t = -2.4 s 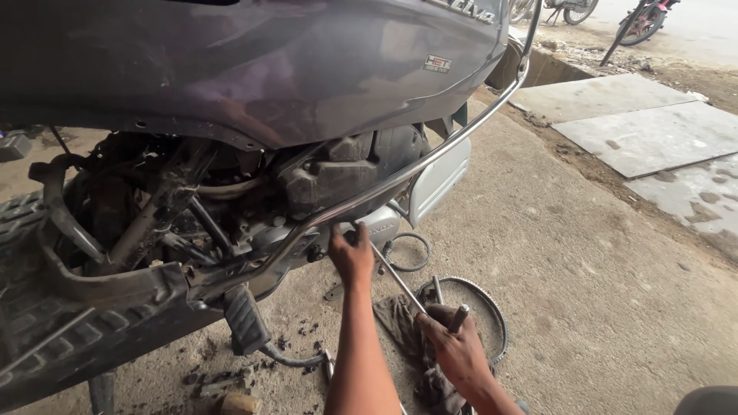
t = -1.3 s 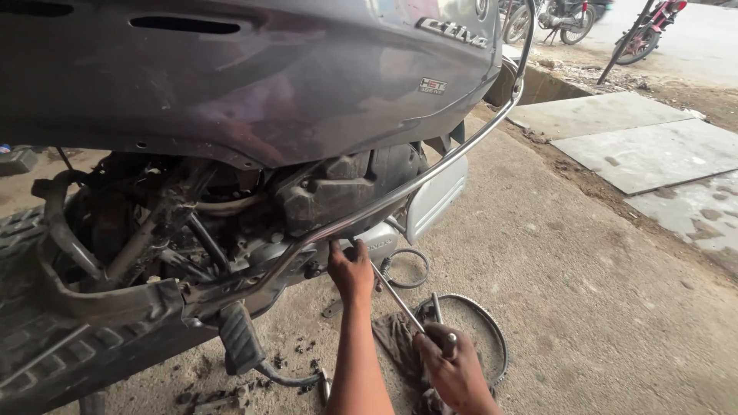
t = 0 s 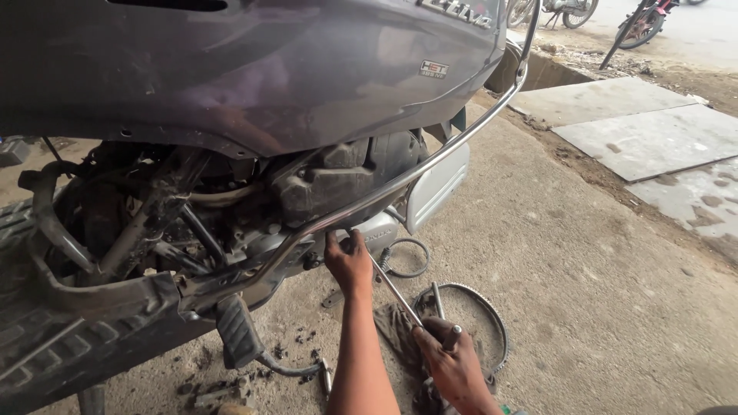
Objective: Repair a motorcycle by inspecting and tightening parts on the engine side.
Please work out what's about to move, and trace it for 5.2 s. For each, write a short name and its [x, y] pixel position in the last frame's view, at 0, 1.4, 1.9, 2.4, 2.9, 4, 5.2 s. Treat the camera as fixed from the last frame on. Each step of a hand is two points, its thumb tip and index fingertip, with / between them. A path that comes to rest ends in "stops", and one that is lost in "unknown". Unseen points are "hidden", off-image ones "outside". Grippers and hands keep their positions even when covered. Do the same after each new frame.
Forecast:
left hand: [356, 229]/[337, 222] [406, 304]/[412, 308] [402, 283]/[398, 287] [403, 280]/[400, 282] [409, 278]/[410, 283] [415, 283]/[408, 281] [412, 283]/[404, 288]
right hand: [418, 330]/[415, 338] [431, 323]/[412, 324] [504, 325]/[460, 354] [642, 339]/[621, 327] [477, 343]/[478, 309] [471, 332]/[463, 282] [430, 338]/[442, 339]

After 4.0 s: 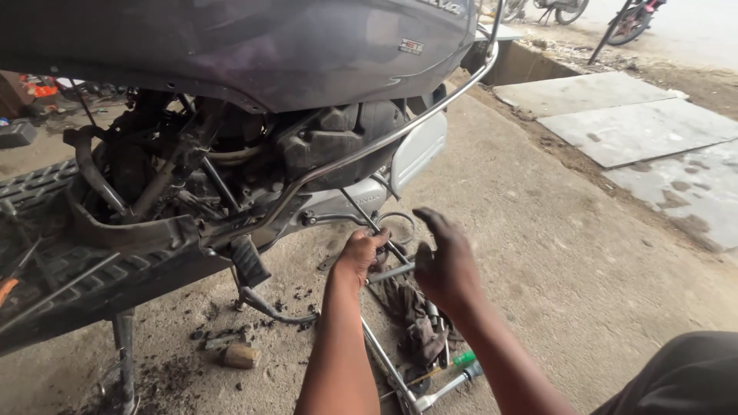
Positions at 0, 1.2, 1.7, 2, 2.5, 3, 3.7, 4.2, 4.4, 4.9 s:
right hand: [421, 244]/[415, 207] [398, 264]/[409, 268] [430, 262]/[426, 271] [410, 280]/[421, 269] [406, 277]/[407, 282] [399, 266]/[412, 272] [404, 263]/[415, 278] [409, 269]/[406, 296] [445, 251]/[423, 273] [411, 271]/[454, 236]

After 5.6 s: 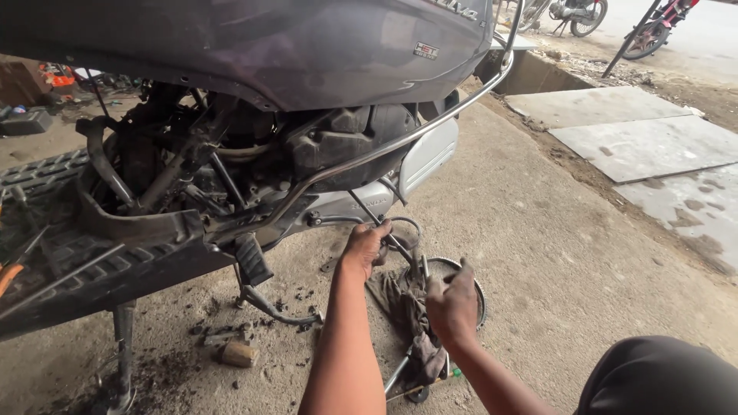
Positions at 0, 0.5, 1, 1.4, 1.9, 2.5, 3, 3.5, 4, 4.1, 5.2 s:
T-handle socket wrench: [391, 235] [391, 236] [387, 238] [378, 251] [399, 357] [398, 377] stops
left hand: [390, 224]/[385, 229] [391, 222]/[388, 230] [389, 227]/[386, 235] [332, 292]/[333, 288] [324, 314]/[328, 308] [338, 311]/[336, 304] [341, 299]/[339, 291] [357, 285]/[355, 264] [365, 333]/[360, 317] [361, 326]/[360, 322] [261, 328]/[236, 329]
right hand: [432, 280]/[466, 261] [410, 277]/[426, 274] [397, 284]/[409, 268] [405, 298]/[400, 303] [431, 399]/[427, 384] [478, 182]/[458, 180] [448, 162]/[427, 154] [369, 278]/[351, 269] [370, 328]/[365, 321] [374, 329]/[366, 322] [356, 300]/[351, 304]

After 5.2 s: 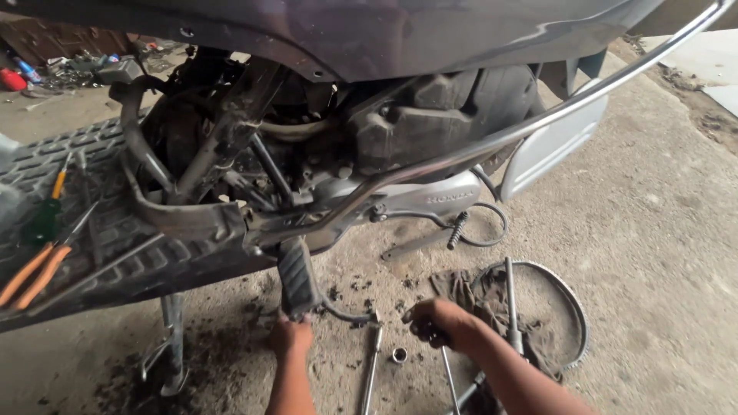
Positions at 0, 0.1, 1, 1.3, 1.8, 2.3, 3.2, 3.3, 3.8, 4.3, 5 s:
small steel spanner: [271, 324] [272, 322] [444, 353] outside [464, 370] [433, 268] [380, 220] [381, 218] hidden hidden hidden
left hand: [305, 314]/[281, 308] [311, 320]/[295, 326] [435, 338]/[436, 327] [458, 373]/[463, 351] [430, 348]/[427, 346] [345, 233]/[341, 228] [348, 244]/[337, 242] [357, 239]/[351, 235] [370, 223]/[369, 223] [373, 221]/[371, 220] [371, 224]/[368, 216]
right hand: [413, 317]/[406, 321] [411, 322]/[405, 324] [446, 325]/[439, 340] [494, 323]/[481, 355] [462, 328]/[449, 347] [454, 273]/[440, 291] [402, 222]/[395, 229] [405, 219]/[396, 227] [412, 221]/[403, 228] [415, 216]/[410, 218] [411, 221]/[407, 225]

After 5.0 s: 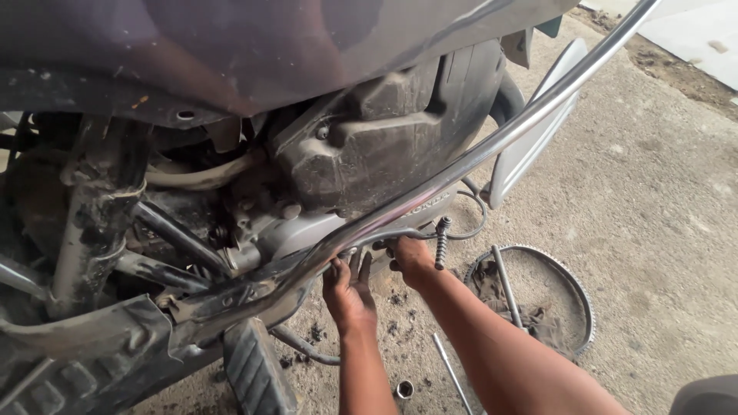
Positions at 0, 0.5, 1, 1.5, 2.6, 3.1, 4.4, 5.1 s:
left hand: [339, 256]/[334, 246] [333, 251]/[331, 249] [324, 252]/[334, 247] [332, 254]/[326, 254] [348, 250]/[331, 241] [358, 253]/[336, 240] [338, 243]/[331, 242] [339, 259]/[339, 250]
right hand: [384, 237]/[380, 242] [383, 234]/[380, 240] [381, 240]/[375, 250] [383, 232]/[385, 233] [460, 358]/[462, 351] [454, 388]/[451, 363] [417, 270]/[407, 272] [382, 239]/[381, 247]

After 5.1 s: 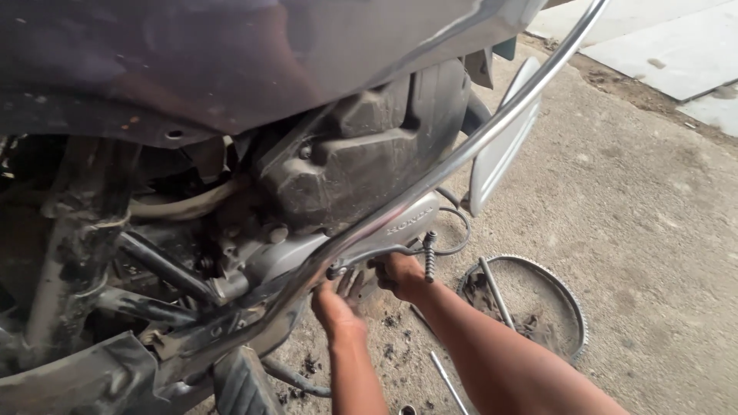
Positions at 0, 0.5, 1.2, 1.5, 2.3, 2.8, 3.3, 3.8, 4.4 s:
left hand: [334, 275]/[333, 266] [321, 277]/[321, 281] [337, 284]/[340, 292] [324, 281]/[321, 279] [329, 263]/[319, 260] [335, 267]/[322, 263] [328, 266]/[317, 262] [316, 264]/[298, 273] [323, 272]/[316, 271]
right hand: [374, 252]/[374, 259] [373, 251]/[366, 257] [373, 237]/[367, 248] [373, 245]/[368, 250] [370, 252]/[370, 263] [372, 247]/[372, 257] [367, 257]/[363, 259] [371, 251]/[364, 253] [401, 312]/[395, 317]

